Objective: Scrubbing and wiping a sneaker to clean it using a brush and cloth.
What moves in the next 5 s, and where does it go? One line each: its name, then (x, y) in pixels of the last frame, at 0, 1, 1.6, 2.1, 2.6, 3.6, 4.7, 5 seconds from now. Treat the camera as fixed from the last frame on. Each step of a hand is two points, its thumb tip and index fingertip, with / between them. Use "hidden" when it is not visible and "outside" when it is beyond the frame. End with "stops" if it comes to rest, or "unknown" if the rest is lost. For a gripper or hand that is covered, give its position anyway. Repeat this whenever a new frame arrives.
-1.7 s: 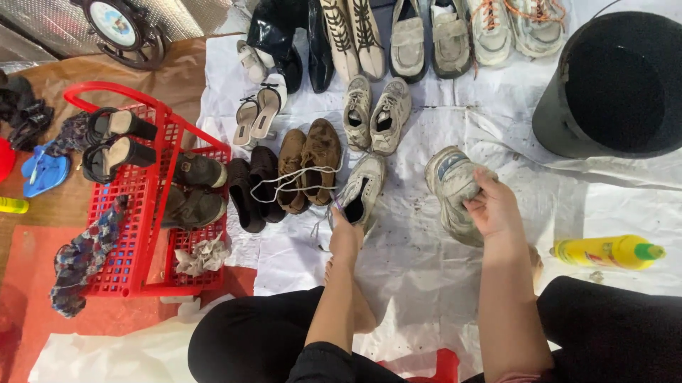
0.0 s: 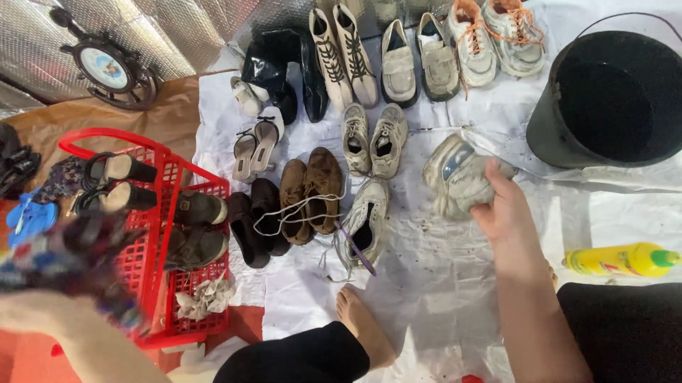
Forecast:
dirty white sneaker with blue heel patch: (460, 177) (500, 152) (476, 139) (532, 164) (465, 186) (484, 214) (466, 196) (487, 178)
dark multicolored patterned cloth: (77, 264) (457, 199) (492, 174) (484, 184) (422, 186) (426, 210) (449, 159) (442, 183)
left hand: outside/(17, 248) (440, 167)/(440, 162) (482, 180)/(479, 170) (445, 172)/(447, 165) (384, 139)/(397, 132) (444, 151)/(429, 158) (470, 183)/(469, 175) (440, 165)/(437, 165)
right hand: (492, 159)/(472, 155) (468, 172)/(480, 151) (503, 158)/(504, 153) (510, 146)/(509, 160) (507, 158)/(473, 160) (436, 234)/(436, 204) (444, 207)/(448, 194) (430, 224)/(429, 199)

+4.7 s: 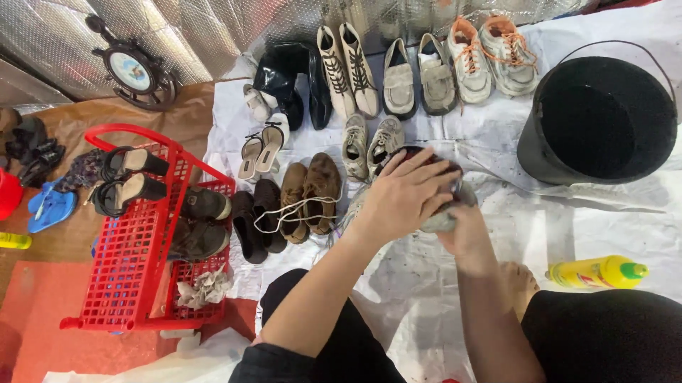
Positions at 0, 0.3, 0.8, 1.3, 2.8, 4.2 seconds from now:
dirty white sneaker with blue heel patch: (453, 204) (469, 186) (430, 188) (443, 196) (508, 184) (482, 207)
dark multicolored patterned cloth: (426, 165) (423, 188) (356, 174) (430, 189) (433, 184) (436, 162)
left hand: (447, 188)/(448, 181) (425, 172)/(423, 173) (360, 116)/(366, 108) (414, 150)/(411, 183) (435, 224)/(439, 218) (472, 189)/(463, 181)
right hand: (432, 213)/(436, 202) (415, 226)/(416, 204) (406, 236)/(401, 228) (413, 242)/(412, 226) (551, 189)/(550, 154) (442, 227)/(449, 219)

